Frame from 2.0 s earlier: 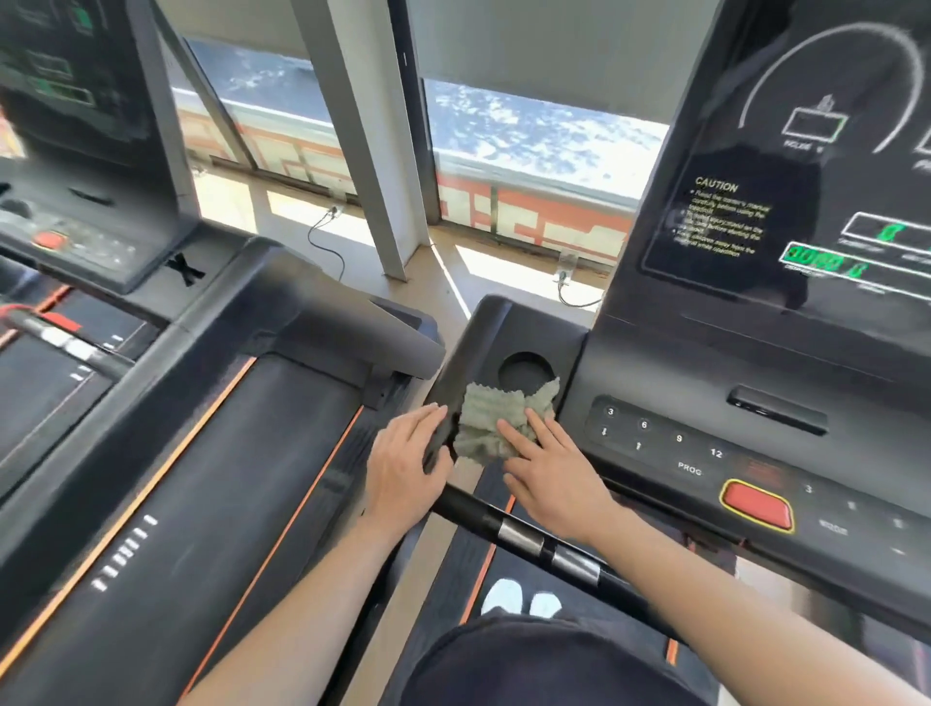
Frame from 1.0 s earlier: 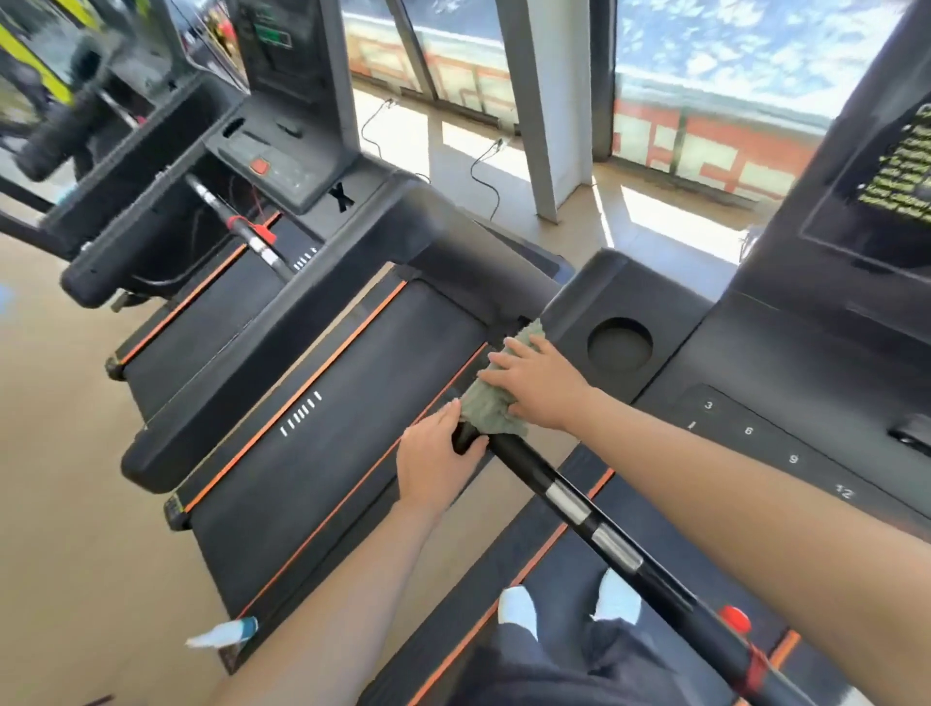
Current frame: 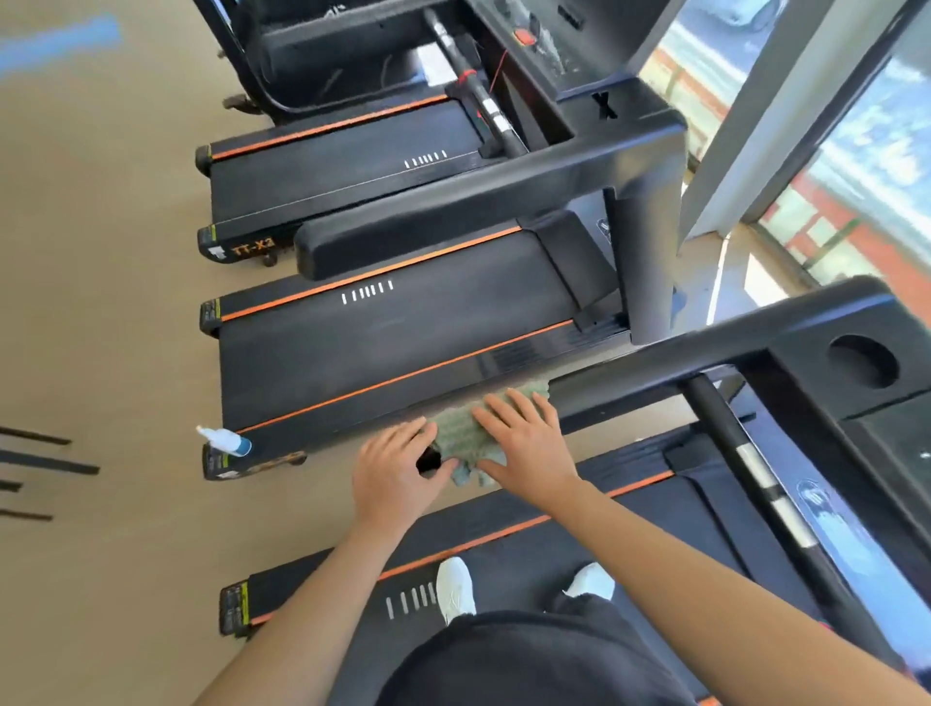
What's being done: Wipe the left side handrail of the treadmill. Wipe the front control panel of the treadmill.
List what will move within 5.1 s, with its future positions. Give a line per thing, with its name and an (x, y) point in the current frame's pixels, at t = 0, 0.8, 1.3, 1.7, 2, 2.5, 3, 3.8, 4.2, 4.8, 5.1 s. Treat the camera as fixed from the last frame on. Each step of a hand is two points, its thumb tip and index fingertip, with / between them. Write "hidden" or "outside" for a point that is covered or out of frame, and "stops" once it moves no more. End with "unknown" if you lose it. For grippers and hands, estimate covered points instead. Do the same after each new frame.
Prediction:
green cleaning cloth: (477, 431) (382, 474) (404, 454) (504, 420) (605, 385) (718, 343) (730, 334) (607, 377) (507, 411) (404, 455) (380, 462)
left hand: (450, 466)/(431, 434) (378, 504)/(372, 481) (386, 458)/(388, 435) (496, 408)/(497, 395) (603, 374)/(596, 365) (718, 324)/(708, 327) (736, 319)/(732, 313) (588, 376)/(585, 366) (487, 407)/(486, 403) (378, 468)/(378, 446) (377, 490)/(362, 469)
right hand: (481, 477)/(481, 418) (398, 492)/(373, 464) (421, 466)/(416, 430) (533, 404)/(533, 388) (629, 370)/(631, 356) (743, 316)/(738, 311) (739, 308)/(727, 312) (605, 359)/(594, 366) (507, 396)/(503, 400) (395, 445)/(399, 433) (386, 478)/(371, 442)

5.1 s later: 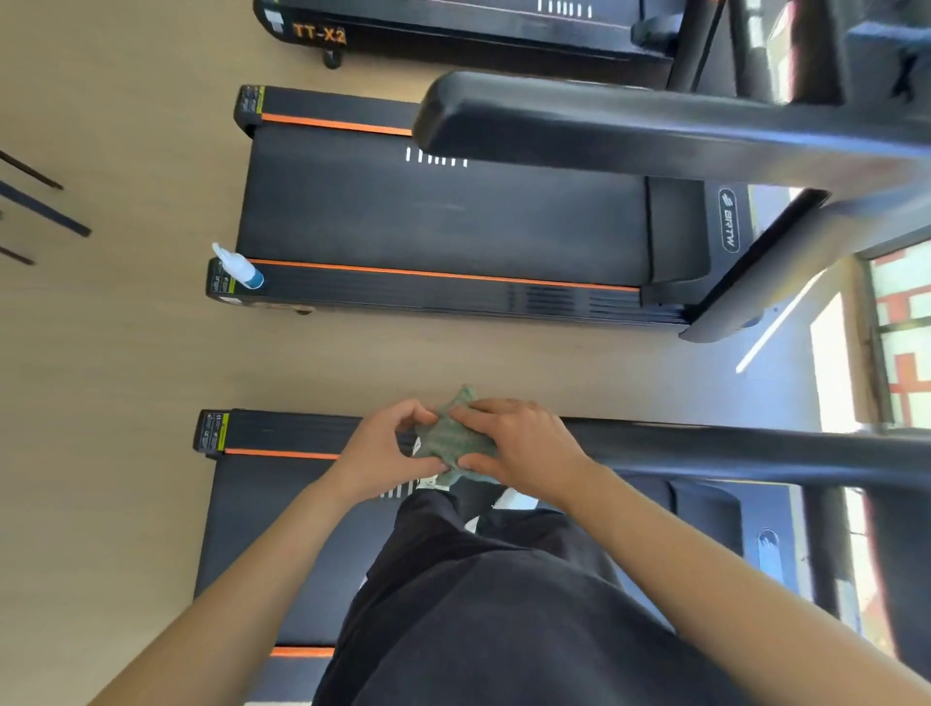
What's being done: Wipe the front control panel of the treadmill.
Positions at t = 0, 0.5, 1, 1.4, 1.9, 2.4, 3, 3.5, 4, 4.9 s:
green cleaning cloth: (457, 438) (557, 449) (687, 466) (745, 468) (767, 475) (627, 468) (489, 457) (533, 460) (713, 469) (844, 498)
left hand: (445, 470)/(432, 435) (518, 460)/(529, 435) (639, 474)/(685, 455) (720, 479)/(763, 474) (748, 489)/(805, 485) (601, 481)/(658, 471) (448, 460)/(508, 452) (514, 465)/(559, 438) (695, 477)/(704, 424) (808, 497)/(847, 491)
right hand: (462, 464)/(452, 410) (568, 479)/(581, 435) (646, 506)/(712, 484) (720, 485)/(745, 481) (756, 482)/(769, 478) (612, 475)/(640, 475) (459, 467)/(504, 468) (536, 465)/(578, 472) (706, 467)/(771, 470) (864, 538)/(845, 550)

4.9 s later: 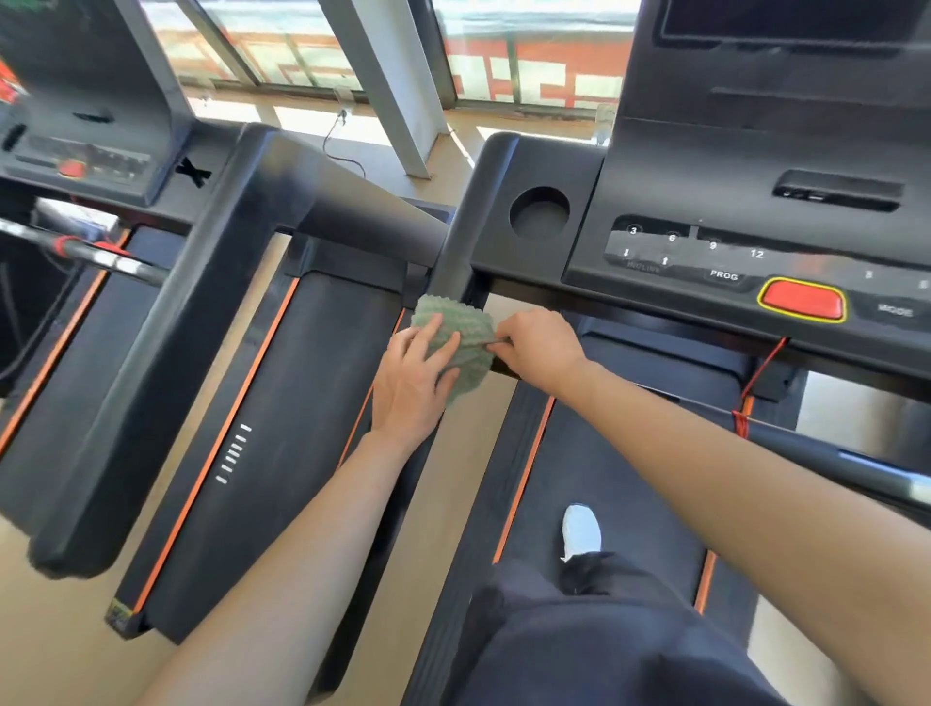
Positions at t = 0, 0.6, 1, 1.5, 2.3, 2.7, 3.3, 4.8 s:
green cleaning cloth: (455, 342) (601, 387) (702, 418) (636, 398) (529, 369) (475, 352) (528, 369) outside
left hand: (449, 369)/(451, 337) (577, 400)/(584, 378) (664, 429)/(678, 409) (602, 405)/(610, 386) (527, 384)/(531, 376) (463, 366)/(462, 365) (530, 366)/(545, 359) outside/(919, 384)
right hand: (490, 338)/(507, 349) (644, 400)/(653, 415) (745, 448)/(737, 444) (666, 430)/(672, 401) (549, 372)/(534, 348) (488, 339)/(479, 332) (550, 366)/(556, 367) outside

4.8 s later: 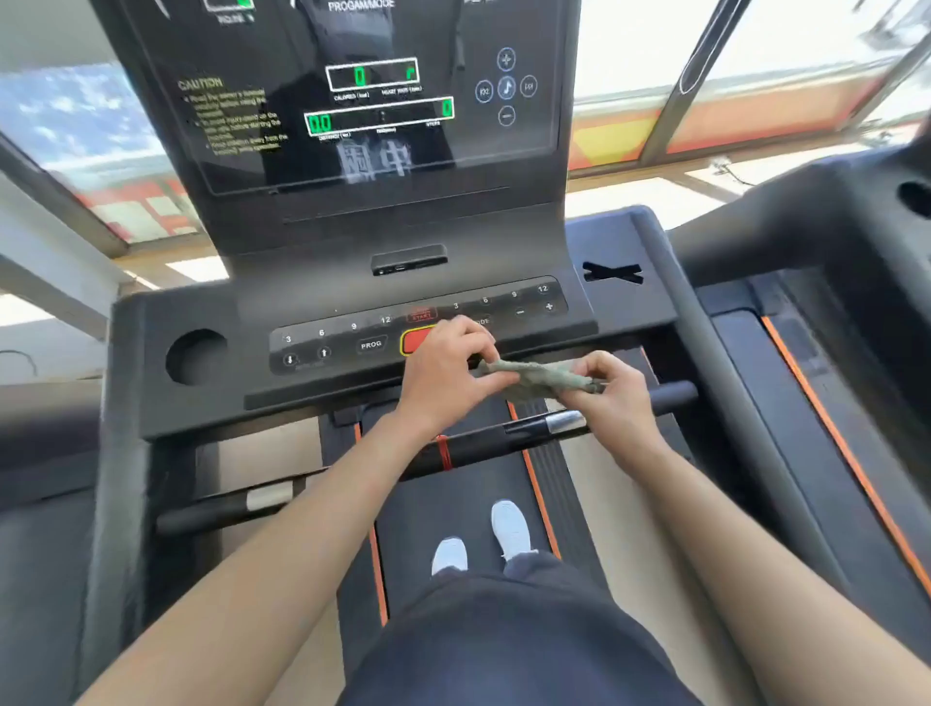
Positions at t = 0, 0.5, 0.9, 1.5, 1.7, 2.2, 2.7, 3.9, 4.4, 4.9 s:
green cleaning cloth: (541, 378) (528, 435) (523, 443) (487, 446) (503, 440) (614, 414) (670, 406) (500, 446) (529, 459) (754, 453)
left hand: (515, 377)/(493, 371) (471, 451)/(476, 446) (500, 429)/(508, 410) (469, 443)/(470, 433) (492, 439)/(497, 426) (599, 412)/(599, 398) (681, 376)/(681, 381) (496, 432)/(502, 428) (512, 446)/(503, 446) (727, 409)/(711, 417)
right hand: (555, 391)/(573, 388) (586, 461)/(565, 458) (538, 443)/(544, 446) (499, 444)/(481, 442) (518, 436)/(505, 431) (624, 410)/(613, 408) (686, 414)/(674, 406) (505, 454)/(487, 449) (553, 458)/(540, 459) (786, 462)/(813, 464)

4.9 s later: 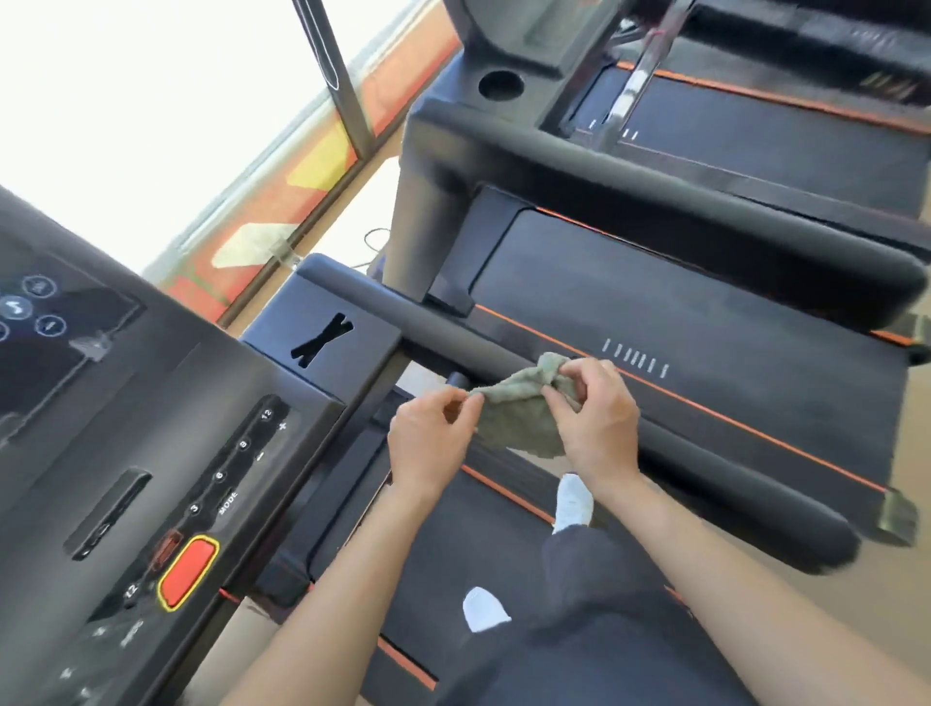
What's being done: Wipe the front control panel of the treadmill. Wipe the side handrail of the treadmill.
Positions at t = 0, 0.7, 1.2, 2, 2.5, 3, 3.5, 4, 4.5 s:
green cleaning cloth: (521, 409) (527, 375) (455, 340) (327, 288) (341, 313) (455, 343) (606, 423) (790, 517) (823, 549)
left hand: (474, 394)/(473, 406) (528, 385)/(529, 358) (460, 339)/(453, 320) (334, 280)/(315, 249) (357, 325)/(333, 294) (446, 376)/(445, 322) (580, 451)/(584, 392) (782, 532)/(765, 473) (895, 561)/(841, 532)
right hand: (548, 393)/(562, 381) (551, 402)/(551, 367) (476, 354)/(473, 322) (350, 301)/(344, 261) (378, 323)/(359, 278) (480, 374)/(481, 321) (628, 465)/(635, 398) (802, 562)/(829, 494) (861, 580)/(815, 566)

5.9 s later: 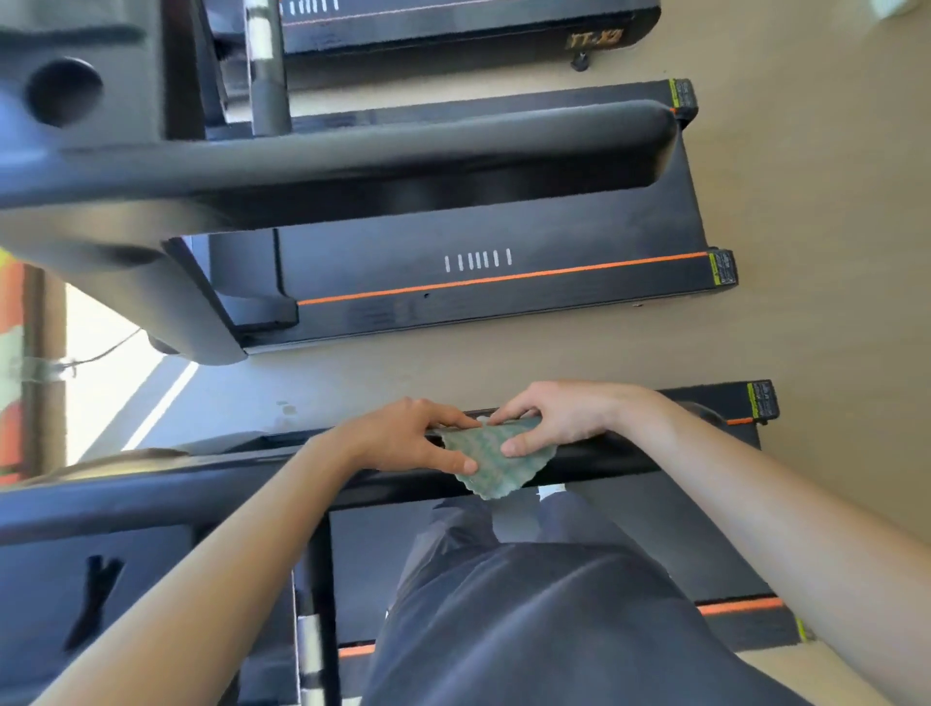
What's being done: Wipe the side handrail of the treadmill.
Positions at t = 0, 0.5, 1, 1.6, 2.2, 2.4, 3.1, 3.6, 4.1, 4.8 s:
green cleaning cloth: (495, 453) (353, 472) (262, 483) (503, 452) (707, 430) (717, 428) (716, 429) (664, 447) (647, 455) (619, 465)
left hand: (476, 468)/(483, 426) (326, 501)/(333, 435) (225, 480)/(235, 453) (485, 463)/(473, 424) (706, 444)/(693, 400) (736, 447)/(727, 404) (712, 454)/(709, 429) (670, 502)/(652, 477) (706, 480)/(650, 469) (665, 474)/(601, 477)
right hand: (504, 450)/(487, 428) (359, 479)/(337, 448) (256, 493)/(264, 452) (528, 456)/(493, 425) (739, 440)/(705, 400) (742, 450)/(720, 407) (726, 457)/(718, 411) (719, 462)/(699, 440) (726, 456)/(686, 455) (669, 479)/(615, 476)

